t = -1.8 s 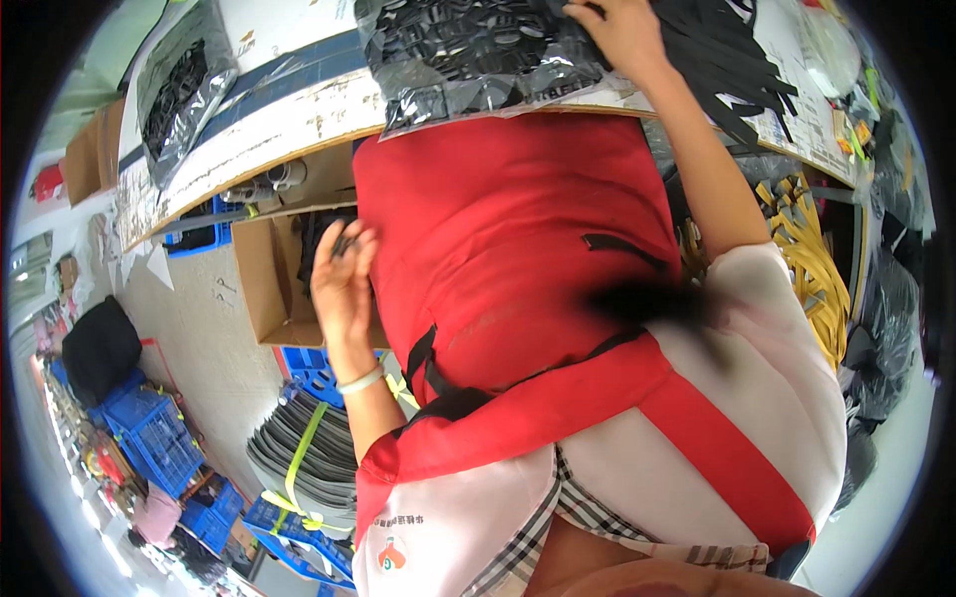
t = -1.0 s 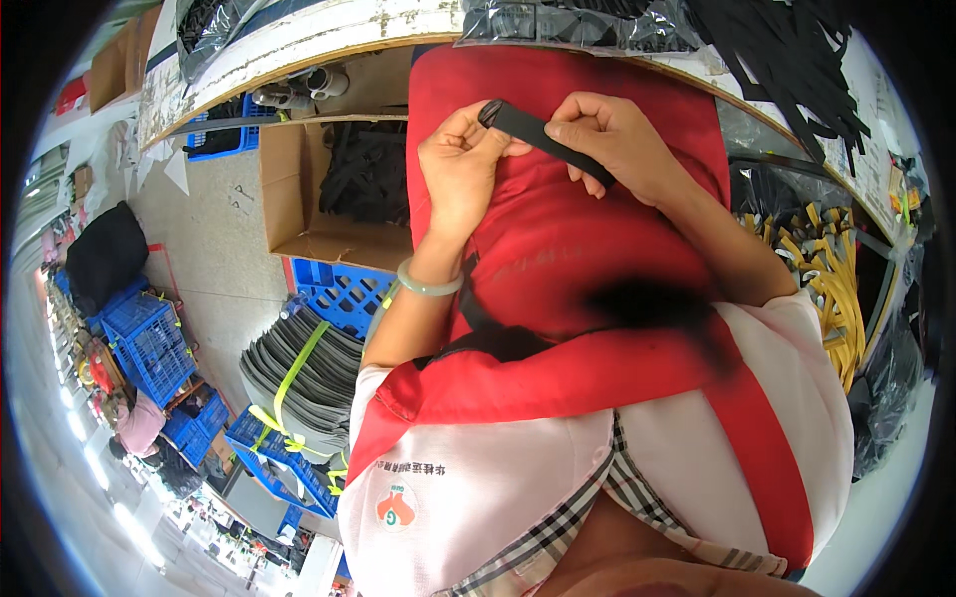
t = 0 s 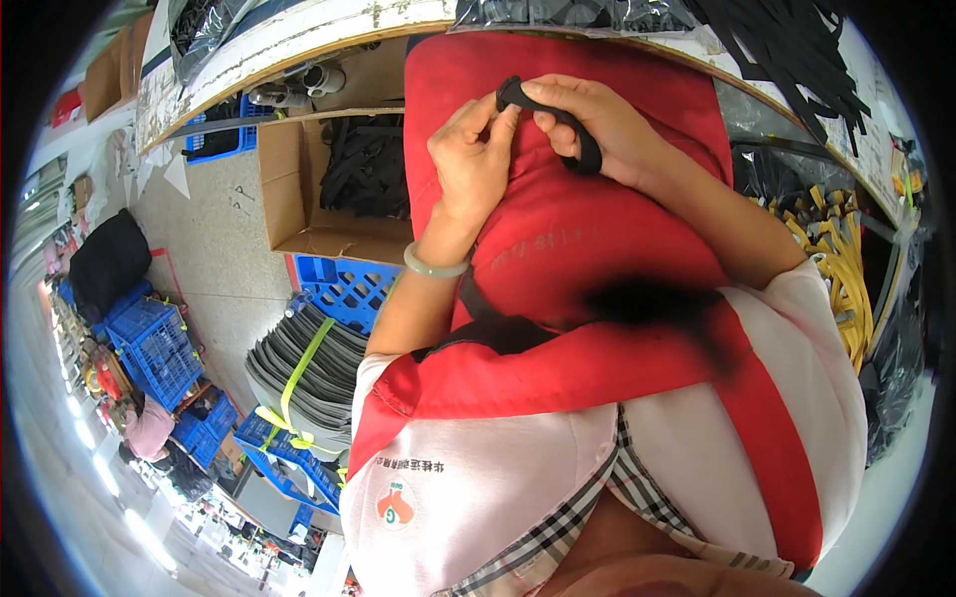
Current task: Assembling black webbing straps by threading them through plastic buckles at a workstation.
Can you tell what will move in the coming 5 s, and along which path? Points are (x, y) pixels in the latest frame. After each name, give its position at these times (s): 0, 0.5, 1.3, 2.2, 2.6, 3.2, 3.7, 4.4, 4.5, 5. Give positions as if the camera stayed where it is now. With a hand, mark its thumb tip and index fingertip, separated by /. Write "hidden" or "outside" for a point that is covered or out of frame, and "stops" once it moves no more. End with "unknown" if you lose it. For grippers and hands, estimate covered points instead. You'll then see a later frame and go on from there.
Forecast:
black webbing strap: (587, 152) (582, 150) (511, 71) (527, 91) (414, 137) hidden hidden hidden hidden hidden
black plastic buckle: (506, 91) (519, 98) (514, 100) (518, 125) (344, 189) hidden hidden hidden hidden hidden
handful of black plastic buckles: hidden hidden hidden hidden hidden hidden outside (555, 0) (568, 20) (546, 70)
black plastic buckle: hidden hidden hidden hidden hidden hidden hidden hidden (586, 1) (602, 63)
left hand: (516, 109)/(511, 93) (513, 112)/(515, 98) (501, 98)/(509, 95) (506, 129)/(509, 114) (334, 192)/(330, 176) outside outside outside (600, 12)/outside (578, 73)/(591, 38)
right hand: (537, 85)/(530, 103) (541, 80)/(514, 87) (542, 108)/(533, 95) (531, 109)/(538, 131) (538, 100)/(537, 113) (526, 122)/(528, 131) (532, 114)/(531, 123) (603, 14)/(590, 19) outside/(599, 9) (612, 43)/(599, 65)

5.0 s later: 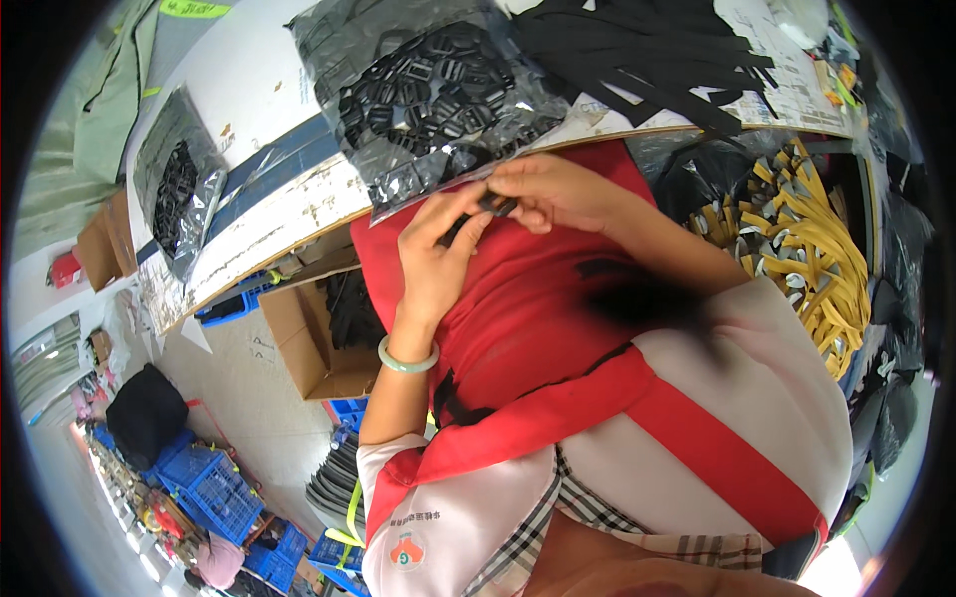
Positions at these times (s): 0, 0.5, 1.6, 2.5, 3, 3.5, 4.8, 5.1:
handful of black plastic buckles: (454, 230) (452, 247) (445, 247) (451, 262) (434, 306) (396, 357) (458, 288) (464, 291)
black webbing strap: hidden hidden (545, 250) (529, 256) (496, 278) hidden hidden hidden
black plastic buckle: (496, 201) (447, 212) (465, 209) (460, 214) (450, 265) hidden hidden hidden
left hand: (481, 218)/(479, 183) (435, 222)/(459, 216) (470, 223)/(463, 207) (452, 222)/(453, 212) (435, 282)/(435, 267) (419, 343)/(419, 332) (440, 247)/(462, 250) (449, 247)/(473, 254)
right hand: (496, 181)/(494, 203) (614, 65)/(605, 46) (485, 201)/(489, 219) (487, 233)/(509, 239) (464, 225)/(472, 239) (430, 298)/(435, 304) (639, 109)/(641, 93) (637, 142)/(637, 113)

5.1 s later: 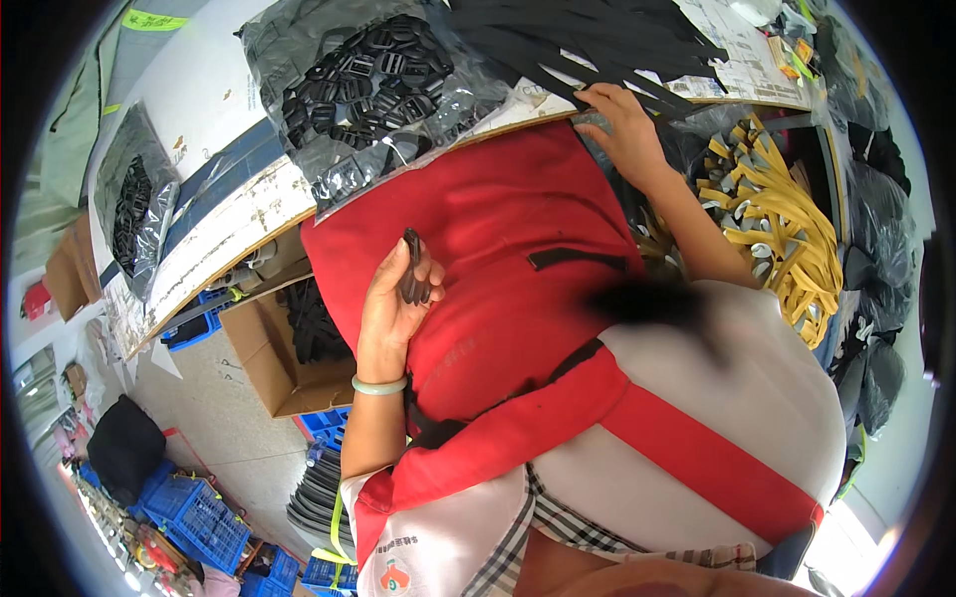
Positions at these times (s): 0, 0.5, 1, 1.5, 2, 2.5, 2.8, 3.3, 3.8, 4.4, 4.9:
handful of black plastic buckles: (415, 287) (425, 283) (431, 275) (407, 259) (413, 262) (413, 271) (414, 285) (251, 441) (362, 312) (399, 302) (403, 292)
black webbing strap: hidden (602, 109) (501, 251) (504, 248) (490, 239) (445, 248) (425, 231) (326, 346) hidden hidden hidden
black plastic buckle: (412, 245) (433, 244) (426, 214) (422, 215) (440, 226) (420, 219) (419, 231) (271, 372) hidden hidden hidden
black plastic buckle: hidden hidden hidden hidden hidden hidden hidden hidden (343, 277) (384, 257) (397, 243)
left hand: (397, 242)/(422, 247) (418, 244)/(437, 253) (428, 232)/(436, 217) (430, 232)/(423, 215) (435, 239)/(436, 229) (410, 230)/(411, 220) (417, 244)/(417, 232) (228, 422)/(228, 403) (342, 281)/(347, 268) (367, 263)/(396, 257) (381, 249)/(405, 257)
right hand: (586, 124)/(583, 95) (606, 111)/(603, 97) (452, 222)/(458, 236) (451, 214)/(452, 230) (443, 206)/(437, 219) (443, 237)/(462, 237) (429, 227)/(442, 237) (474, 73)/(472, 69) (479, 11)/(481, 3) (496, 30)/(496, 10) (492, 32)/(493, 5)

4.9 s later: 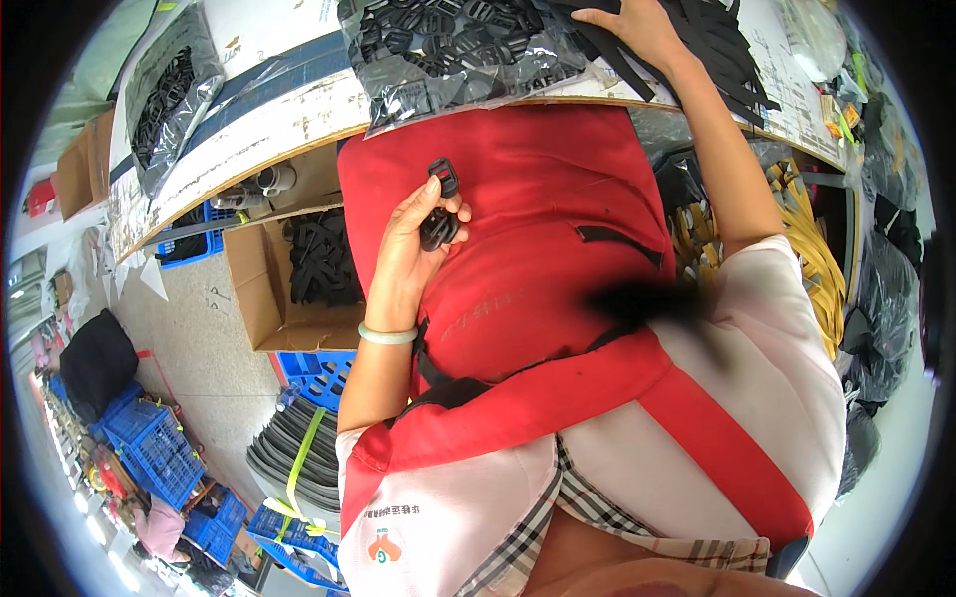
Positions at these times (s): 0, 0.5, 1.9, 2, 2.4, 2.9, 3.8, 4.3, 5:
handful of black plastic buckles: (438, 228) (441, 228) (425, 202) (435, 208) (435, 206) (435, 208) (256, 360) (425, 243) (427, 233)
black webbing strap: hidden hidden (516, 206) (530, 208) (465, 172) (465, 190) (364, 249) hidden hidden
black plastic buckle: (444, 178) (446, 178) (440, 158) (454, 166) (448, 161) (443, 163) (290, 287) hidden hidden
left hand: (427, 180)/(448, 194) (437, 181)/(451, 196) (448, 176)/(441, 164) (450, 178)/(444, 166) (432, 163)/(443, 158) (440, 166)/(437, 156) (229, 329)/(233, 311) (404, 204)/(428, 189) (413, 186)/(436, 194)
right hand: (583, 10)/outside outside (458, 143)/(456, 163) (459, 142)/(453, 158) (466, 166)/(458, 156) (461, 177)/(461, 152) (435, 194)/(438, 199) (421, 227)/(429, 234) (535, 36)/(536, 28)

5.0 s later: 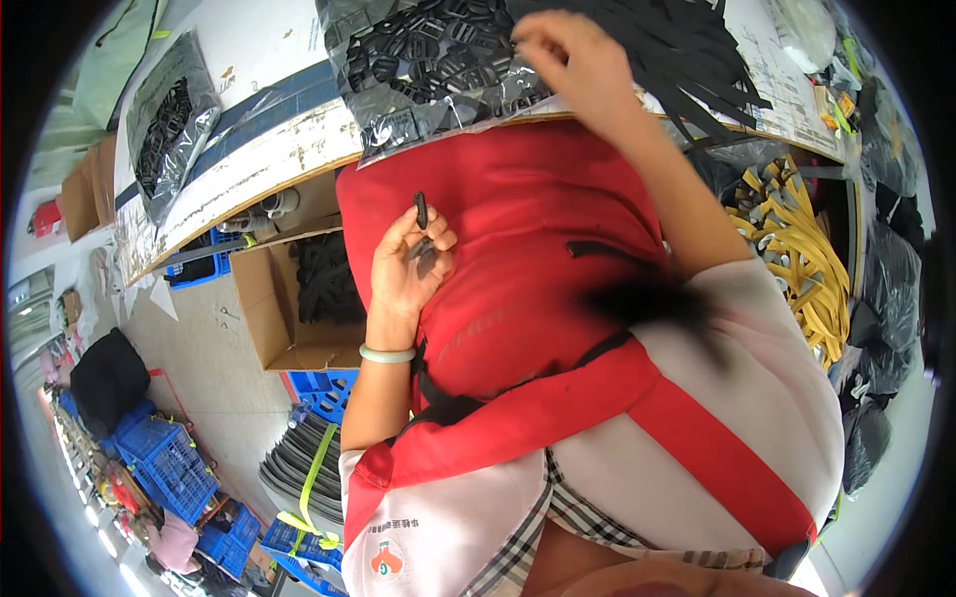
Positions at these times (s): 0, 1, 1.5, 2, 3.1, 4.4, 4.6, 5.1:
handful of black plastic buckles: (424, 254) (412, 234) (423, 236) (427, 244) hidden (405, 278) (412, 284) (411, 271)
black webbing strap: hidden (525, 230) (520, 233) (450, 202) (396, 277) hidden hidden hidden
black plastic buckle: (421, 210) (436, 190) (444, 193) (441, 187) (332, 328) hidden hidden hidden
black plastic buckle: hidden hidden hidden hidden hidden (404, 244) (409, 243) (424, 227)
left hand: (409, 208)/(431, 215) (443, 211)/(439, 197) (448, 211)/(442, 198) (427, 198)/(436, 193) (309, 325)/(316, 311) (391, 245)/(405, 215) (398, 244)/(414, 220) (408, 226)/(421, 206)
right hand: (520, 54)/(521, 45) (461, 201)/(470, 218) (457, 180)/(451, 192) (458, 211)/(455, 202) (472, 118)/(472, 119) (428, 226)/(440, 243) (424, 241)/(439, 261) (420, 210)/(414, 217)

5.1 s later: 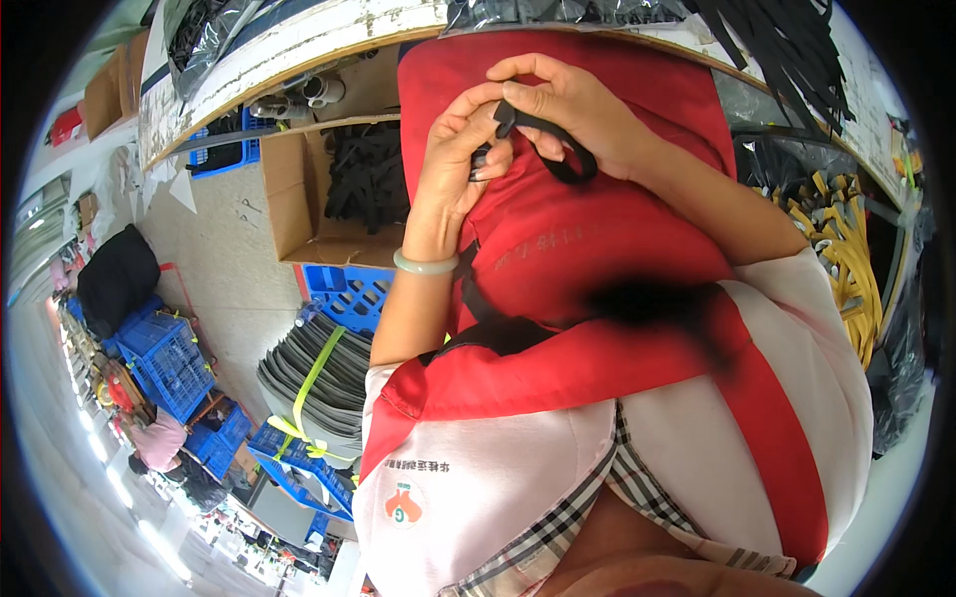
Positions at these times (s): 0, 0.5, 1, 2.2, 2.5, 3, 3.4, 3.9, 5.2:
black webbing strap: (580, 158) (564, 153) (527, 65) (490, 81) (510, 89) (349, 176) hidden hidden hidden
black plastic buckle: hidden hidden hidden hidden hidden (308, 237) (466, 112) (496, 100) (508, 100)
left hand: (486, 110)/(504, 92) (469, 98)/(501, 111) (499, 104)/(516, 109) (480, 122)/(483, 107) (480, 141)/(487, 126) (294, 239)/(290, 222) (468, 119)/(480, 103) (496, 115)/(512, 104) (496, 107)/(507, 100)
right hand: (510, 90)/(497, 100) (513, 111)/(496, 98) (542, 104)/(535, 95) (511, 110)/(520, 127) (508, 110)/(511, 130) outside outside (530, 101)/(536, 124) (528, 95)/(516, 95)

